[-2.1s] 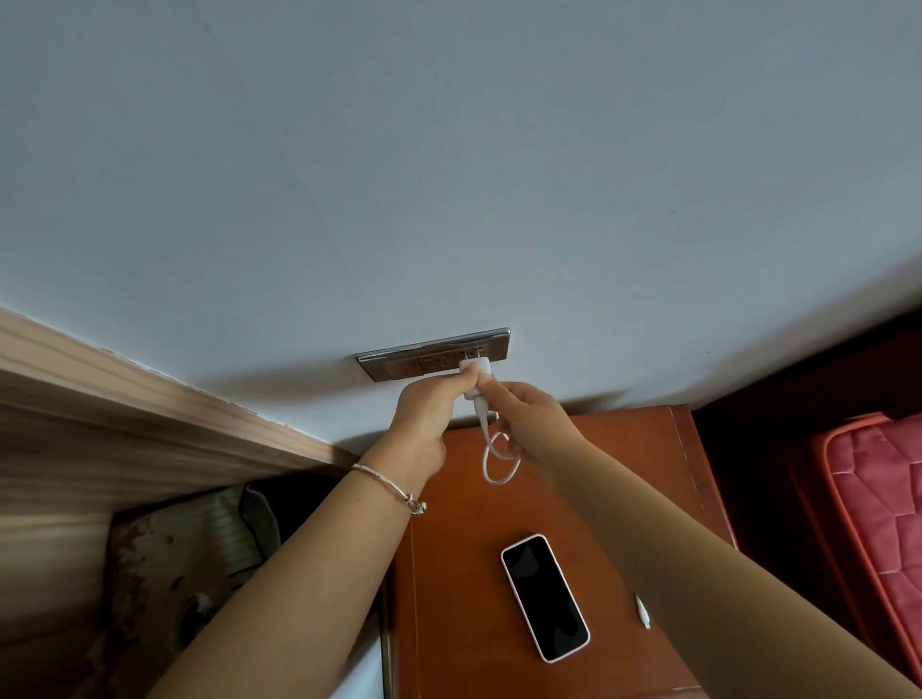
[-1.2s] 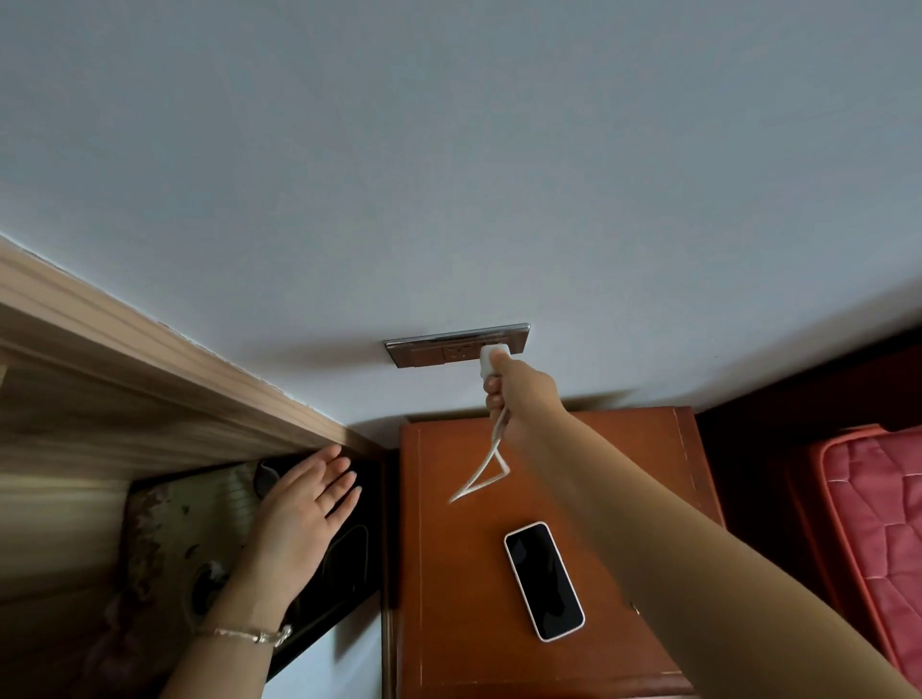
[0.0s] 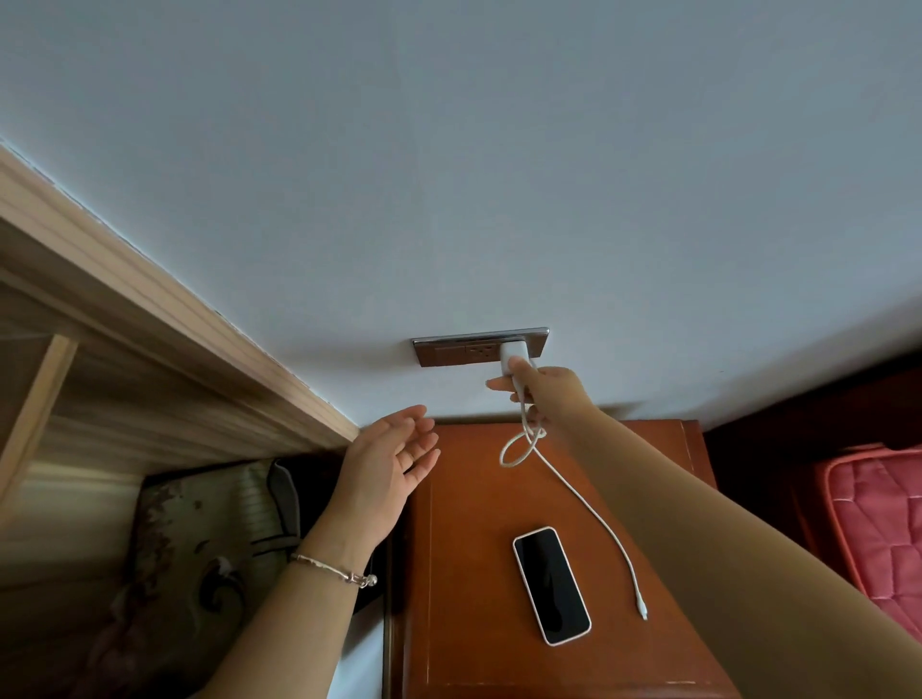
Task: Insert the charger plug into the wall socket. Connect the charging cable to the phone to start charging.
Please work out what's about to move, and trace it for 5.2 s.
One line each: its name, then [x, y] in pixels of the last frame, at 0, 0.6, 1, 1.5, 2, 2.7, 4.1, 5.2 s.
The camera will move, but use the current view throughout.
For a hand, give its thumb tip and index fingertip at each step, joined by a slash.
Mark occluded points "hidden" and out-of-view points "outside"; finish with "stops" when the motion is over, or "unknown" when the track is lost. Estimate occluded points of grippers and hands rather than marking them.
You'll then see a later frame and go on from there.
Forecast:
white charging cable: [530, 447] [617, 530] [713, 677] outside outside outside outside outside
left hand: [414, 421]/[428, 409] [429, 473]/[446, 460] [519, 669]/[541, 650] outside outside outside outside [476, 619]/[494, 612]
right hand: [511, 358]/[501, 383] [642, 453]/[614, 449] [756, 615]/[730, 619] outside outside outside outside outside

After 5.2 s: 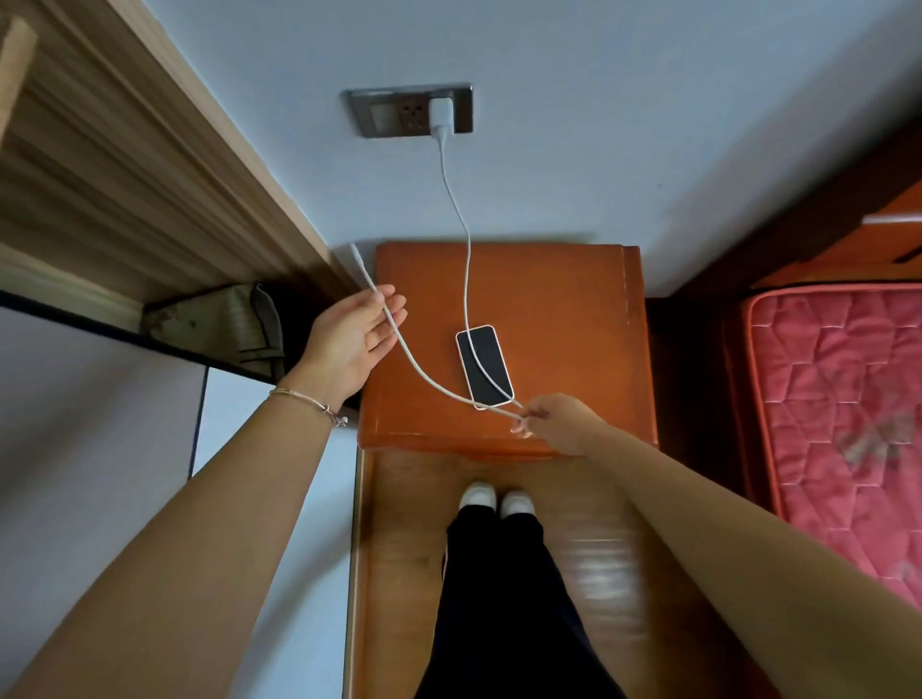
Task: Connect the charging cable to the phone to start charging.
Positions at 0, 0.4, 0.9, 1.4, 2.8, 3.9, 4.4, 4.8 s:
white charging cable: [497, 395] [524, 393] [507, 374] [504, 358] [519, 400] [530, 361] stops
smartphone in white case: [486, 366] [486, 366] [486, 366] [482, 365] [490, 326] [521, 224] [515, 218] [503, 216]
left hand: [382, 295]/[396, 289] [410, 359]/[421, 355] [424, 391]/[431, 386] [421, 385]/[426, 375] [424, 339]/[434, 340] [482, 306]/[496, 318] [478, 297]/[496, 316] [469, 284]/[488, 307]
right hand: [523, 421]/[514, 430] [529, 433]/[518, 439] [514, 397]/[513, 386] [506, 386]/[513, 376] [509, 325]/[508, 329] [546, 229]/[537, 236] [545, 227]/[530, 229] [532, 225]/[519, 228]

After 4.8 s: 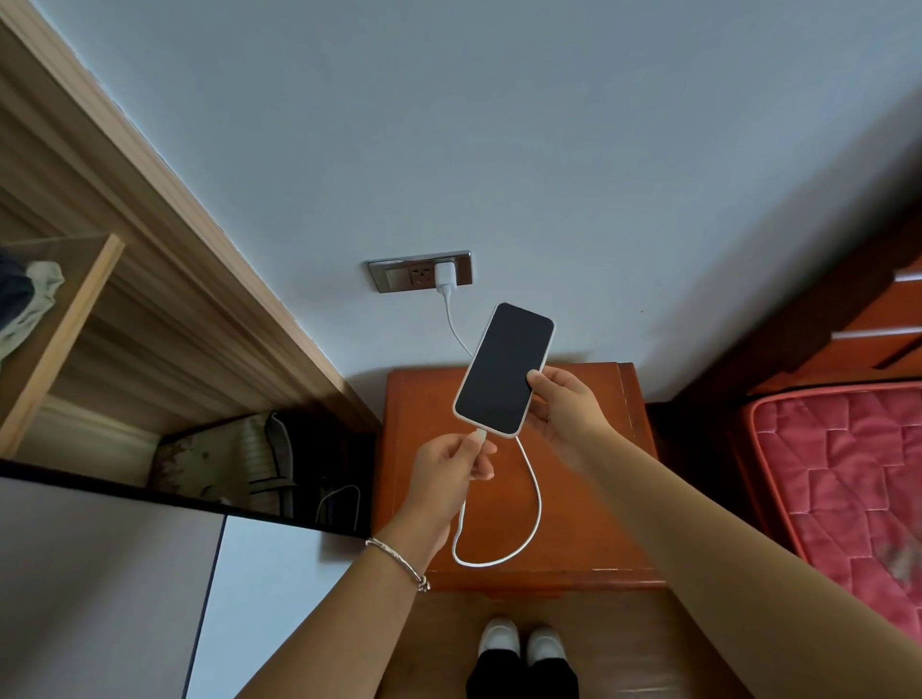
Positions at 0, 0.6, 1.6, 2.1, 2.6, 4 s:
white charging cable: [539, 497] [535, 498] [533, 494] [528, 492] [516, 519] [530, 538]
smartphone in white case: [504, 369] [495, 378] [490, 382] [479, 395] [463, 447] [482, 461]
left hand: [478, 430]/[498, 451] [478, 439]/[498, 461] [471, 481]/[484, 478] [463, 488]/[474, 484] [456, 517]/[462, 517] [449, 538]/[454, 533]
right hand: [531, 372]/[519, 375] [520, 378]/[511, 381] [518, 385]/[499, 381] [507, 398]/[487, 394] [482, 442]/[474, 444] [507, 457]/[504, 458]

